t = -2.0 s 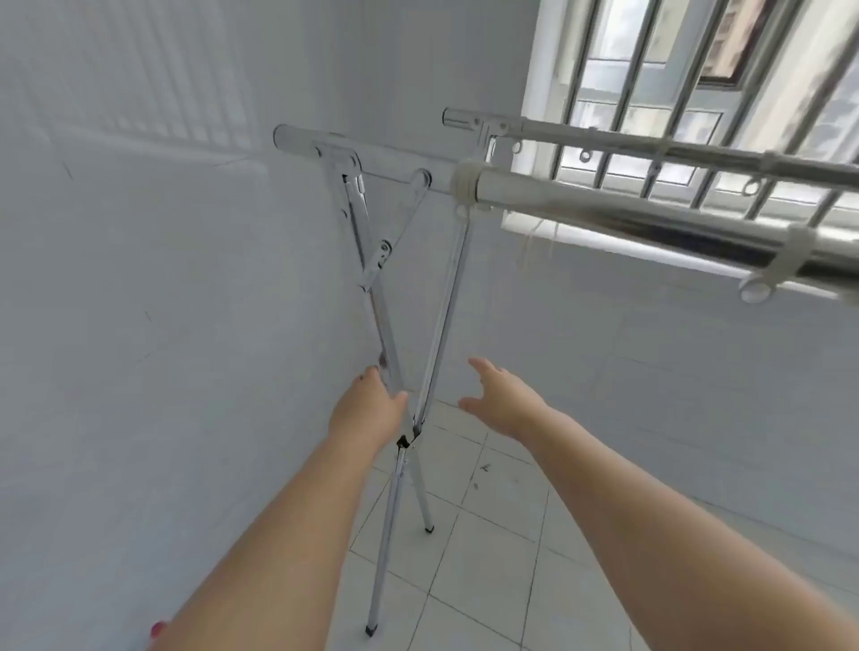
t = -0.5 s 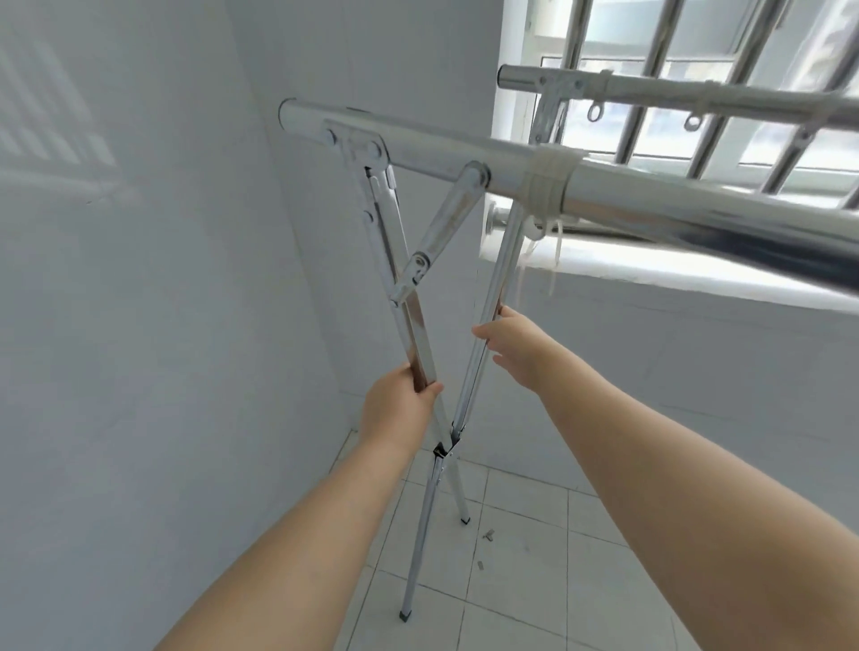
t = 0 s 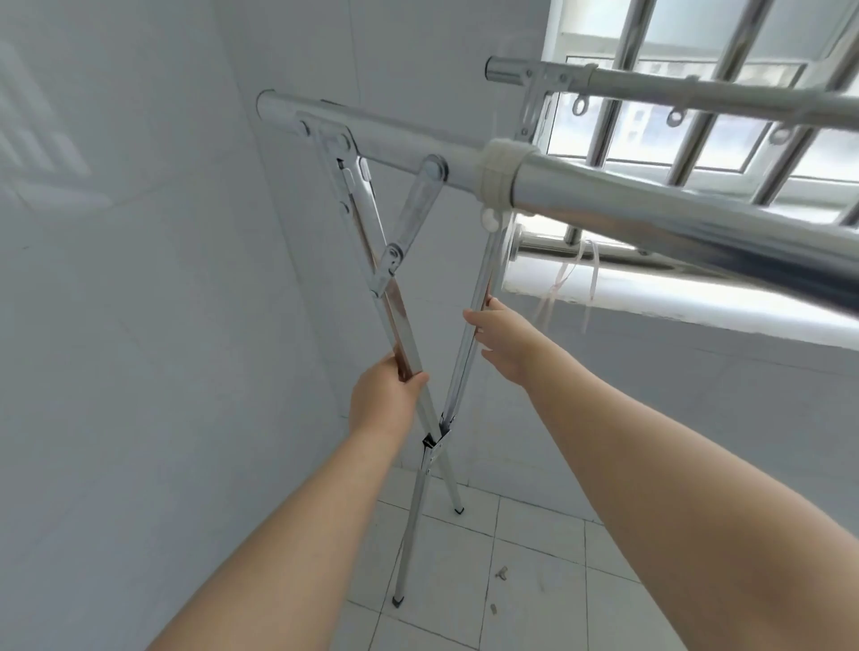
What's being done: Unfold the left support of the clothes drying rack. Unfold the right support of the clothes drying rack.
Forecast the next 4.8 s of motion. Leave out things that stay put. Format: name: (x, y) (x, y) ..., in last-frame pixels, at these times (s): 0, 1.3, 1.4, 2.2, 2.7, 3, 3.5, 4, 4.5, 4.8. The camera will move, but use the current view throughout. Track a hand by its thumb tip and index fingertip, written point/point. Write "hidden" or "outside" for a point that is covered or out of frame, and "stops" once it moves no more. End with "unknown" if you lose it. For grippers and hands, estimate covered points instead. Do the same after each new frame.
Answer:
left hand: (423, 371)/(418, 370) outside outside unknown
right hand: (465, 317)/(473, 301) outside outside unknown

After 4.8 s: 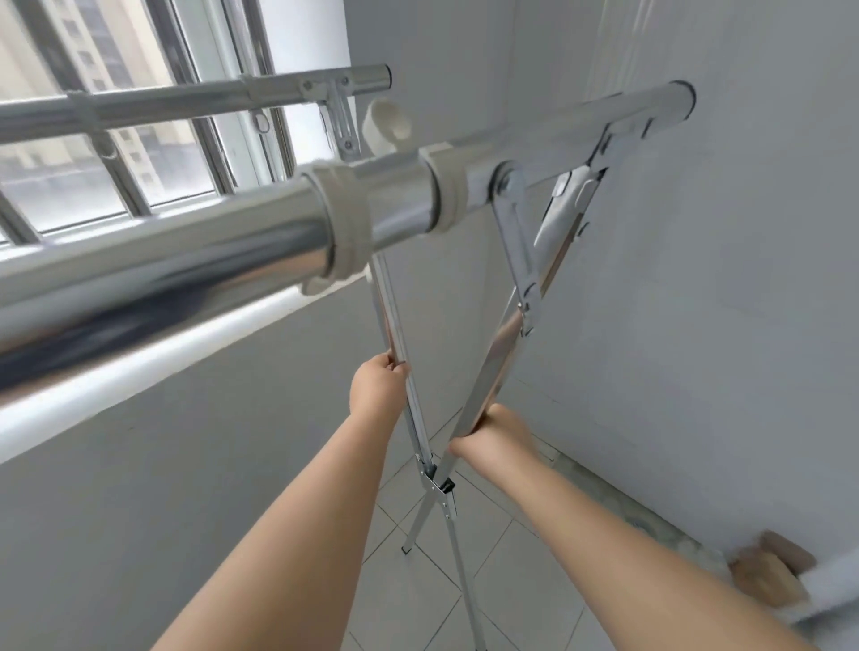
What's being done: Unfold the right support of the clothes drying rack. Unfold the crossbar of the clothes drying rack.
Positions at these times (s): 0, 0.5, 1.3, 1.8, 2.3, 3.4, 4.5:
silver folding clothes drying rack: (376, 208) (376, 279) (306, 207) (306, 207) (306, 207) outside outside
right hand: (461, 443)/(465, 442) (442, 380)/(444, 381) (445, 409)/(455, 388) (325, 494)/(334, 459) outside unknown

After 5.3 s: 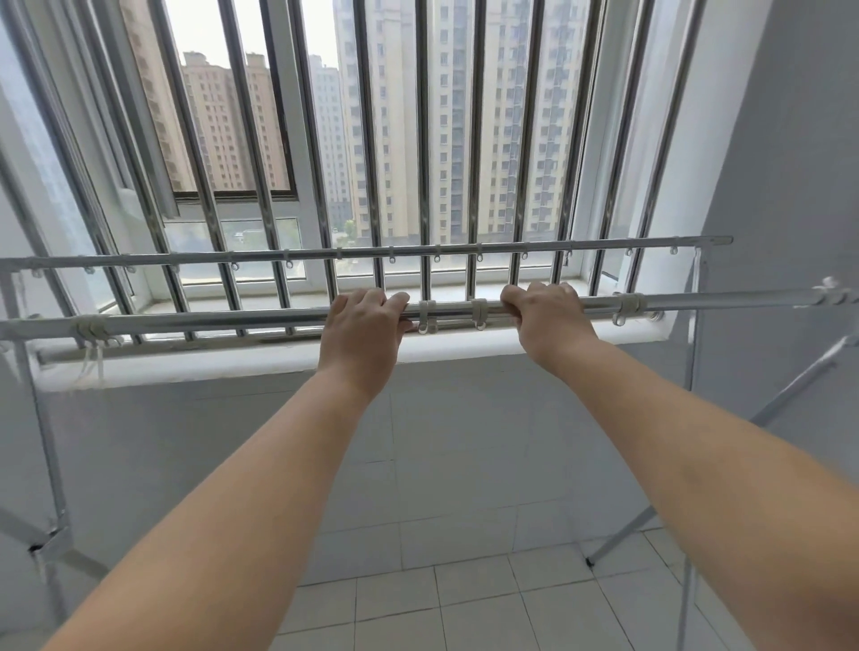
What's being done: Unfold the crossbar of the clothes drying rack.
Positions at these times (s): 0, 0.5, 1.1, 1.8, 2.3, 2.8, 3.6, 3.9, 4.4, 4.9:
silver folding clothes drying rack: (443, 314) (451, 327) (454, 336) (472, 348) (477, 347) (478, 354) (532, 343) (532, 343) (532, 343) (549, 333)
left hand: (405, 316)/(402, 295) (419, 336)/(414, 321) (410, 340)/(407, 336) (433, 358)/(430, 350) (430, 345)/(427, 359) (427, 352)/(419, 363) (511, 371)/(516, 341) (613, 390)/(624, 352) (720, 340)/(687, 314) (713, 326)/(665, 332)
right hand: (531, 308)/(505, 309) (547, 336)/(531, 334) (551, 349)/(533, 339) (576, 367)/(556, 358) (571, 355)/(555, 355) (572, 370)/(557, 362) (593, 377)/(587, 336) (701, 414)/(697, 363) (792, 346)/(795, 309) (771, 324)/(761, 298)

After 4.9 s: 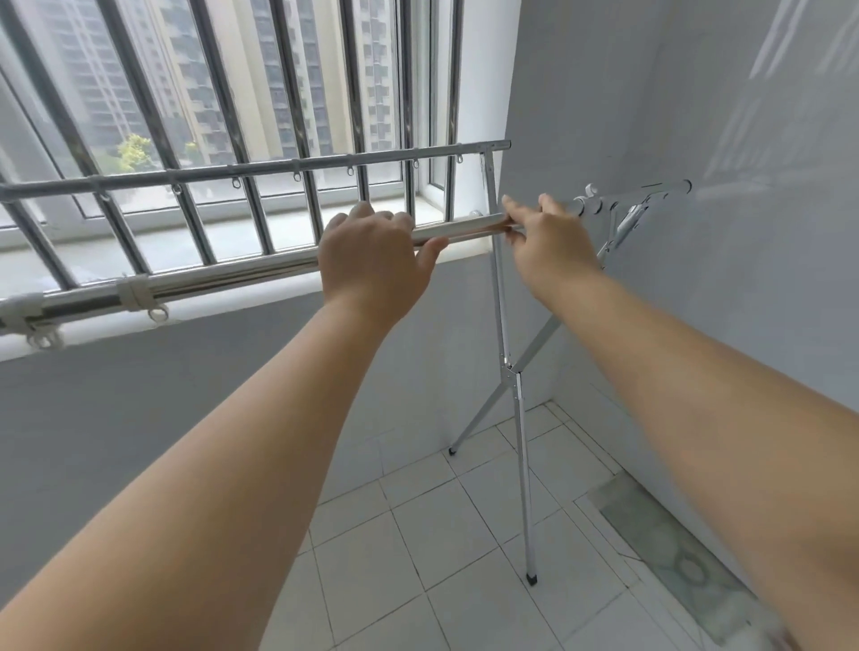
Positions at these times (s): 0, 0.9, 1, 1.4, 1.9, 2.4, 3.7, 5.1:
silver folding clothes drying rack: (309, 262) (148, 284) (148, 284) (148, 284) (148, 284) outside outside outside
left hand: (438, 235)/(397, 248) (320, 202)/(301, 172) (227, 206)/(212, 174) outside unknown
right hand: (513, 225)/(507, 195) (447, 218)/(419, 175) (373, 205)/(346, 164) outside outside outside outside outside

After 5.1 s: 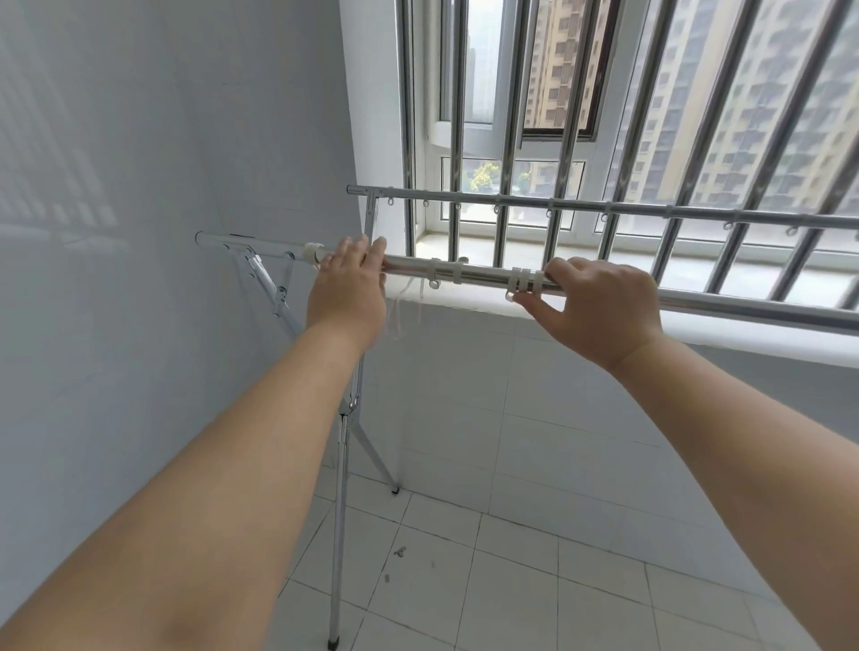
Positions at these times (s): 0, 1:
silver folding clothes drying rack: (497, 278) (814, 312)
left hand: (372, 272)/(375, 235) (722, 306)/(706, 270)
right hand: (520, 292)/(562, 293) outside

